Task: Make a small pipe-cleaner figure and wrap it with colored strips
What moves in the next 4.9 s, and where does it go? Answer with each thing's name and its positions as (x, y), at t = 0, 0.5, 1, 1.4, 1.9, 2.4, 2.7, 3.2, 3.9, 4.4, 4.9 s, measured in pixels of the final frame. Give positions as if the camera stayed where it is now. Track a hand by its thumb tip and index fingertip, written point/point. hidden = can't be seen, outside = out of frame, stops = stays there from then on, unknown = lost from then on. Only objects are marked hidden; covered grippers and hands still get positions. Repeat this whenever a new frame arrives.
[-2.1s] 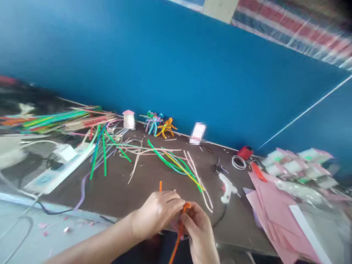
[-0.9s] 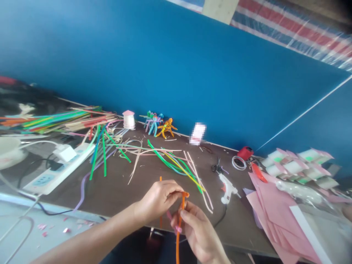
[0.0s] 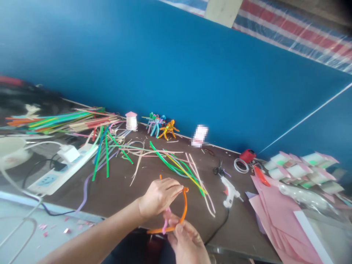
orange and pink pipe-cleaner figure: (170, 210) (175, 206) (174, 208) (175, 207) (172, 214) (175, 216) (173, 220) (175, 226) (175, 215) (172, 221) (160, 228)
left hand: (179, 192)/(185, 190) (183, 187)/(186, 187) (181, 188)/(185, 186) (180, 188)/(182, 188) (185, 197)/(185, 199) (182, 202)/(184, 205) (189, 207)/(185, 212) (182, 205)/(185, 208) (182, 195)/(181, 199) (185, 204)/(181, 208) (182, 220)/(182, 229)
right hand: (179, 225)/(172, 222) (187, 214)/(181, 210) (187, 209)/(184, 206) (190, 209)/(184, 212) (190, 222)/(189, 217) (185, 209)/(186, 213) (189, 211)/(189, 214) (187, 220)/(185, 223) (193, 224)/(192, 219) (184, 209)/(185, 208) (184, 220)/(181, 221)

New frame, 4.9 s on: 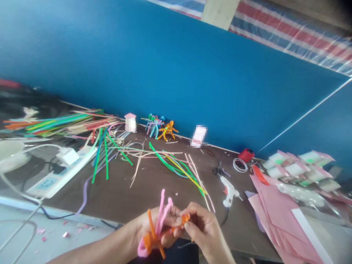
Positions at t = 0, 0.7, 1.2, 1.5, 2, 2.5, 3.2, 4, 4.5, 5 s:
orange and pink pipe-cleaner figure: (161, 229) (172, 227) (169, 223) (163, 234) (171, 226) (182, 197) (170, 197) (167, 204) (166, 199) (167, 205)
left hand: (182, 220)/(182, 229) (181, 215)/(182, 218) (186, 209)/(184, 217) (183, 219)/(184, 226) (182, 213)/(182, 217) unknown
right hand: (184, 220)/(182, 221) (184, 209)/(187, 213) (188, 210)/(186, 206) (184, 218)/(187, 218) (187, 213)/(183, 214) (199, 201)/(200, 204) (180, 207)/(180, 209) (182, 216)/(172, 217) (179, 216)/(175, 215) (175, 206)/(174, 208)

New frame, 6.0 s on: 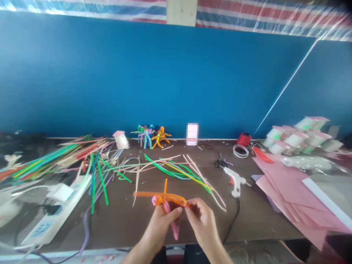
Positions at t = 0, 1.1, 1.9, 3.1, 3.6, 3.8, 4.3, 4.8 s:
orange and pink pipe-cleaner figure: (170, 200) (179, 214) (180, 216) (180, 221) (178, 223) (179, 224) (177, 227) (171, 240)
left hand: (182, 207)/(181, 204) (180, 208)/(183, 205) (180, 206)/(182, 212) (179, 210)/(181, 208) (180, 214)/(180, 211) (178, 214)/(180, 210) (177, 212)/(181, 215) (180, 228)/(183, 232)
right hand: (186, 206)/(185, 206) (187, 202)/(185, 201) (179, 209)/(183, 213) (180, 215)/(179, 229) (179, 215)/(181, 229) (180, 215)/(180, 230) (180, 223)/(179, 230) (188, 230)/(186, 235)

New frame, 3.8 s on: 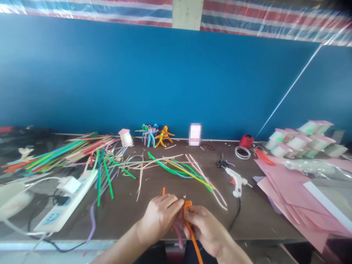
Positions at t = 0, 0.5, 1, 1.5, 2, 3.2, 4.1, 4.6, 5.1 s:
orange and pink pipe-cleaner figure: (182, 219) (180, 221) (174, 234) (181, 235) (176, 217) (180, 218) (182, 226) (183, 225) (183, 213)
left hand: (181, 209)/(183, 206) (180, 208)/(184, 211) (183, 223)/(186, 226) (179, 215)/(182, 220) (181, 202)/(183, 208) (179, 211)/(183, 212) (183, 216)/(187, 218) (181, 213)/(182, 218) (185, 201)/(187, 207)
right hand: (183, 209)/(183, 224) (183, 217)/(181, 225) (190, 225)/(189, 230) (192, 212)/(188, 216) (187, 216)/(180, 214) (192, 204)/(191, 210) (192, 210)/(193, 215) (191, 211)/(188, 217) (188, 208)/(187, 216)

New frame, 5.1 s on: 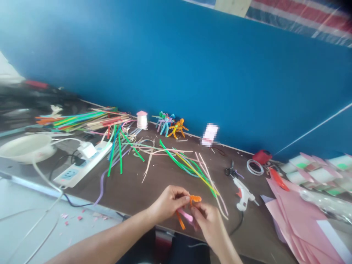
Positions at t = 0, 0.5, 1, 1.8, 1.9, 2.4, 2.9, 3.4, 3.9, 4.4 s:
orange and pink pipe-cleaner figure: (186, 209) (182, 223) (184, 211) (182, 225) (183, 224) (185, 214) (185, 212) (183, 215) (183, 222) (186, 210)
left hand: (192, 198)/(191, 205) (186, 218)/(190, 222) (187, 202)/(187, 209) (185, 216)/(185, 224) (186, 210)/(186, 218) (183, 205)/(187, 208) (190, 201)/(189, 206) (193, 207)/(190, 211) (186, 213)/(186, 217) (188, 201)/(188, 208)
right hand: (192, 206)/(189, 212) (198, 213)/(196, 218) (194, 213)/(187, 212) (196, 212)/(193, 218) (196, 210)/(191, 216) (197, 207)/(190, 209) (193, 209)/(189, 216) (196, 210)/(195, 214) (198, 210)/(194, 214) (196, 212)/(187, 211)

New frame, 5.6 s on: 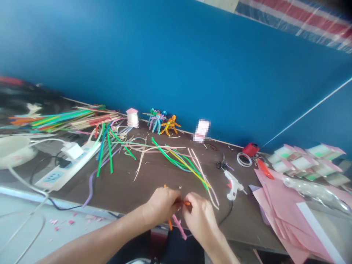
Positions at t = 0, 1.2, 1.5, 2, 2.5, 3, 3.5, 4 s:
orange and pink pipe-cleaner figure: (178, 215) (182, 203) (180, 217) (180, 206) (178, 205) (179, 219) (179, 211) (177, 213)
left hand: (178, 204)/(179, 206) (185, 195)/(185, 199) (181, 209)/(183, 210) (179, 196)/(181, 199) (184, 199)/(181, 202) (179, 216)/(178, 219) (178, 206)/(177, 210) (178, 212)/(180, 214)
right hand: (188, 203)/(184, 208) (189, 205)/(184, 205) (186, 207)/(189, 210) (189, 204)/(182, 205) (185, 205)/(182, 208) (182, 211)/(183, 215) (186, 211)/(182, 209) (188, 213)/(181, 209)

